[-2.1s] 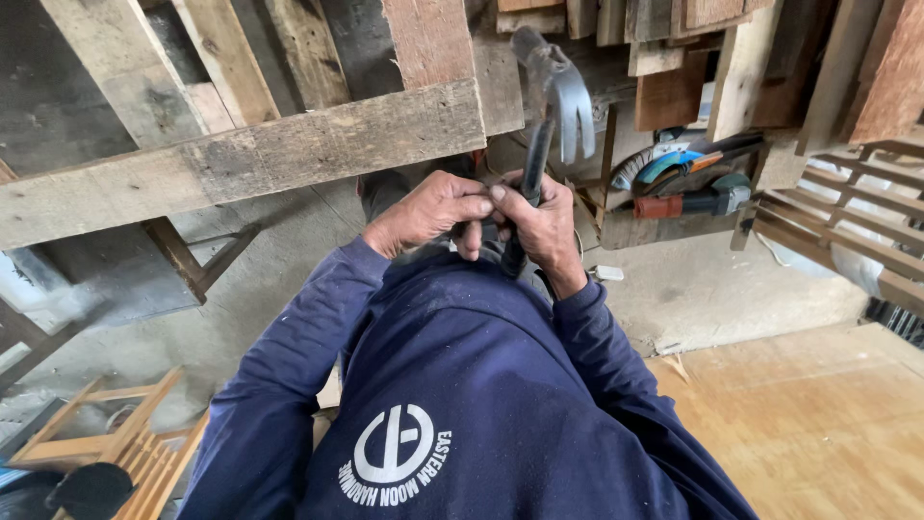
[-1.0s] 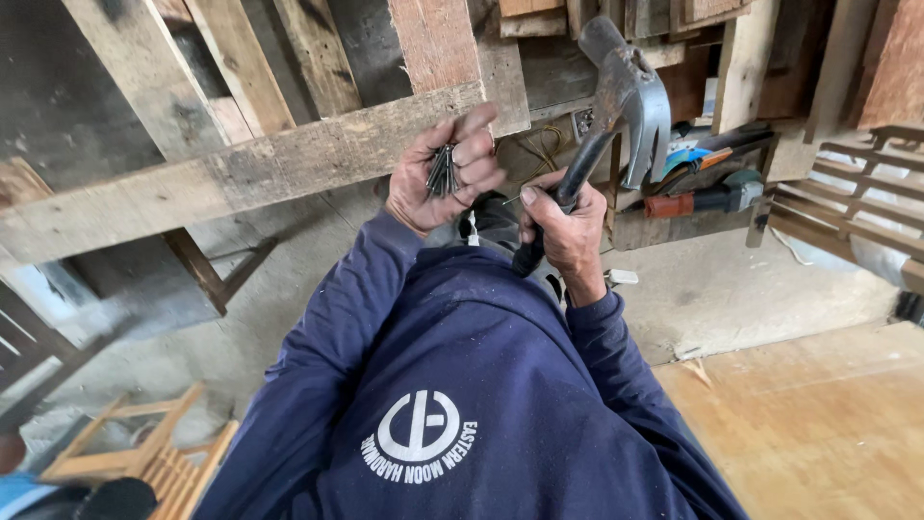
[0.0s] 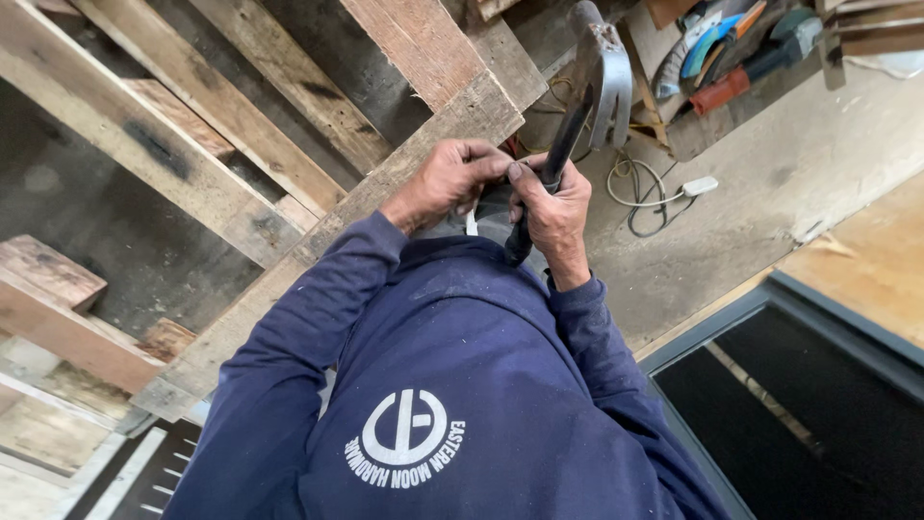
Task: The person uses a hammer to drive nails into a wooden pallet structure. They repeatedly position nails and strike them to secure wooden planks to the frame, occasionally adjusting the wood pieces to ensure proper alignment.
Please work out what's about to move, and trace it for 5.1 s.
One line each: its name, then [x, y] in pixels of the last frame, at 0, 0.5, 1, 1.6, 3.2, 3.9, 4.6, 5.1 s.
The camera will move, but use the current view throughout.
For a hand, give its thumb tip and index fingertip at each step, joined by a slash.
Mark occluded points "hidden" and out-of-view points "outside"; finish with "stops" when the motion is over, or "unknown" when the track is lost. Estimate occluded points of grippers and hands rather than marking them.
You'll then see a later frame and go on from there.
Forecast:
claw hammer with black grip: [572, 124] [570, 159] [584, 184] [543, 184] [800, 364] [537, 192] [557, 212] [524, 190]
bunch of dark nails: [473, 153] [478, 135] [483, 116] hidden [413, 104] [400, 85] hidden hidden
single nail: [536, 185] [519, 190] [504, 109] [501, 118] hidden hidden hidden hidden
left hand: [498, 163]/[503, 176] [515, 189]/[515, 199] [508, 113]/[505, 105] [502, 120]/[501, 111] [420, 82]/[420, 73] [412, 69]/[412, 64] [467, 95]/[455, 95] [480, 97]/[469, 104]
right hand: [517, 168]/[519, 169] [526, 190]/[527, 187] [547, 242]/[554, 240] [531, 248]/[540, 236] [667, 344]/[643, 287] [527, 243]/[535, 250] [590, 256]/[596, 230] [563, 212]/[560, 174]

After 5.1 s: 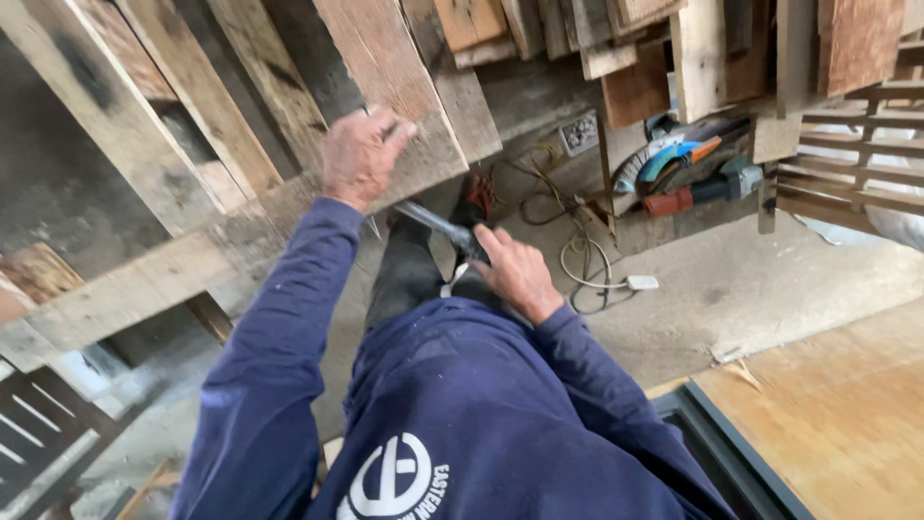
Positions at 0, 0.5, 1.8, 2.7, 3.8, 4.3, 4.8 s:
claw hammer with black grip: [440, 227] [445, 210] [114, 108] [83, 361] [75, 400] [83, 391] outside
left hand: [412, 126]/[402, 129] [158, 196]/[159, 190] [12, 311]/[22, 309] outside [34, 304]/[29, 293] outside/[8, 312] outside
right hand: [471, 259]/[478, 223] [491, 252]/[497, 208] [187, 167]/[207, 163] [100, 403]/[116, 378] [98, 438]/[102, 405] [106, 432]/[122, 402] outside/[4, 397]

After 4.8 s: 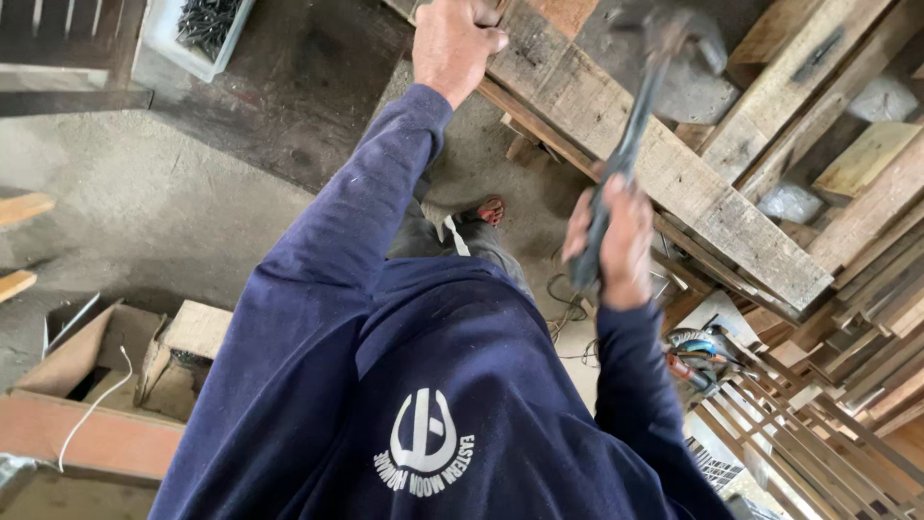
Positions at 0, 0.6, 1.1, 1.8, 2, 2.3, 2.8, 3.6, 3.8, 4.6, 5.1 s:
claw hammer with black grip: [632, 133] [674, 79] [673, 58] [670, 71] [567, 173] [541, 153] [520, 189] [545, 172] [551, 187] [546, 136] [563, 129]
bunch of dark nails: hidden hidden hidden hidden hidden hidden hidden hidden hidden [438, 43] [473, 68]
left hand: [504, 34]/[492, 27] [500, 38]/[485, 26] [498, 28]/[492, 17] [504, 32]/[493, 25] [504, 39]/[491, 27] [509, 33]/[485, 26] [509, 31]/[484, 26] [507, 27]/[498, 23] [507, 28]/[489, 21] [438, 0]/[461, 6] [466, 21]/[477, 15]
right hand: [617, 183]/[593, 176] [689, 87]/[656, 108] [679, 60]/[651, 89] [633, 124]/[630, 131] [589, 219]/[602, 192] [589, 213]/[593, 174] [559, 244]/[567, 215] [519, 196]/[518, 206] [528, 221]/[527, 233] [527, 197]/[543, 198] [554, 189]/[572, 191]

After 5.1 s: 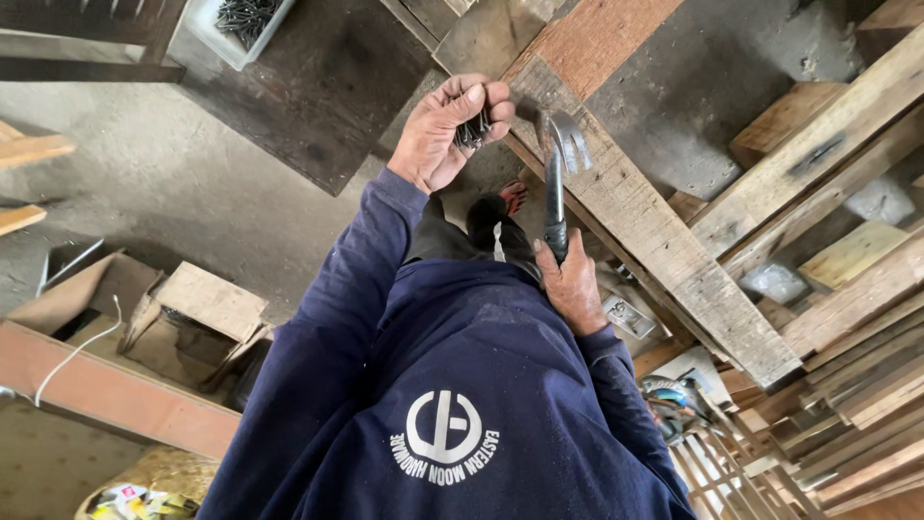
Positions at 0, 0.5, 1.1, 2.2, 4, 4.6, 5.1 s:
claw hammer with black grip: [554, 188] [562, 179] [591, 183] [636, 156] [823, 252] [575, 243] [695, 376]
bunch of dark nails: [472, 129] [493, 70] hidden hidden hidden hidden hidden
left hand: [472, 87]/[483, 82] [523, 63]/[519, 74] [541, 78]/[536, 71] [487, 25]/[491, 36] [472, 33]/[466, 44] [525, 23]/[521, 8] unknown
right hand: [537, 243]/[554, 246] [546, 244]/[555, 247] [568, 245]/[578, 241] [614, 247]/[606, 233] [626, 220]/[607, 215] [550, 291]/[540, 292] [649, 382]/[636, 382]

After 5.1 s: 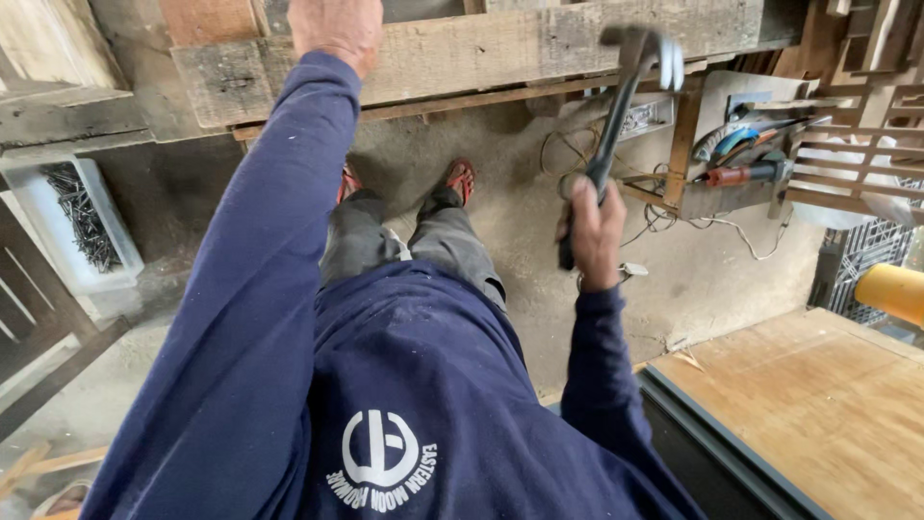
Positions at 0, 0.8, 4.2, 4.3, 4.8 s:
claw hammer with black grip: [612, 130] [719, 72] [509, 157] [520, 173] [562, 122]
right hand: [580, 180]/[576, 191] [706, 96]/[699, 113] [547, 209]/[554, 180] [552, 226]/[559, 199] [555, 177]/[552, 177]

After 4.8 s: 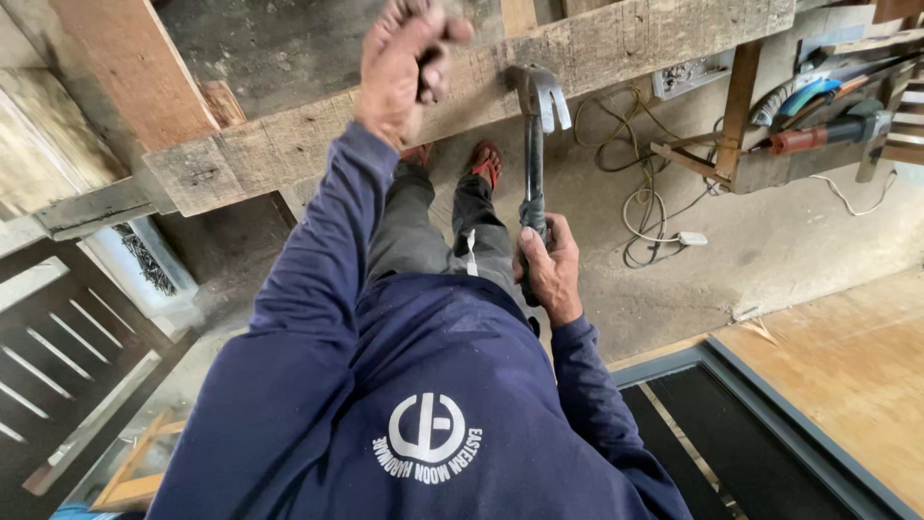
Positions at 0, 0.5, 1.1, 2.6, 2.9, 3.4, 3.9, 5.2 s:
claw hammer with black grip: [534, 166] [531, 173] [540, 182] [593, 139] [762, 357] [541, 171] outside outside
bunch of dark nails: [429, 79] [450, 116] hidden [432, 22] [425, 18] [420, 42] hidden hidden
left hand: [429, 15]/[436, 27] [467, 76]/[468, 82] [511, 88]/[513, 77] [449, 11]/[448, 27] [439, 6]/[434, 23] [432, 13]/[432, 23] outside outside
right hand: [527, 229]/[529, 224] [518, 227]/[511, 228] [518, 232]/[513, 239] [573, 232]/[565, 237] [635, 306]/[627, 274] [545, 220]/[543, 234] outside outside

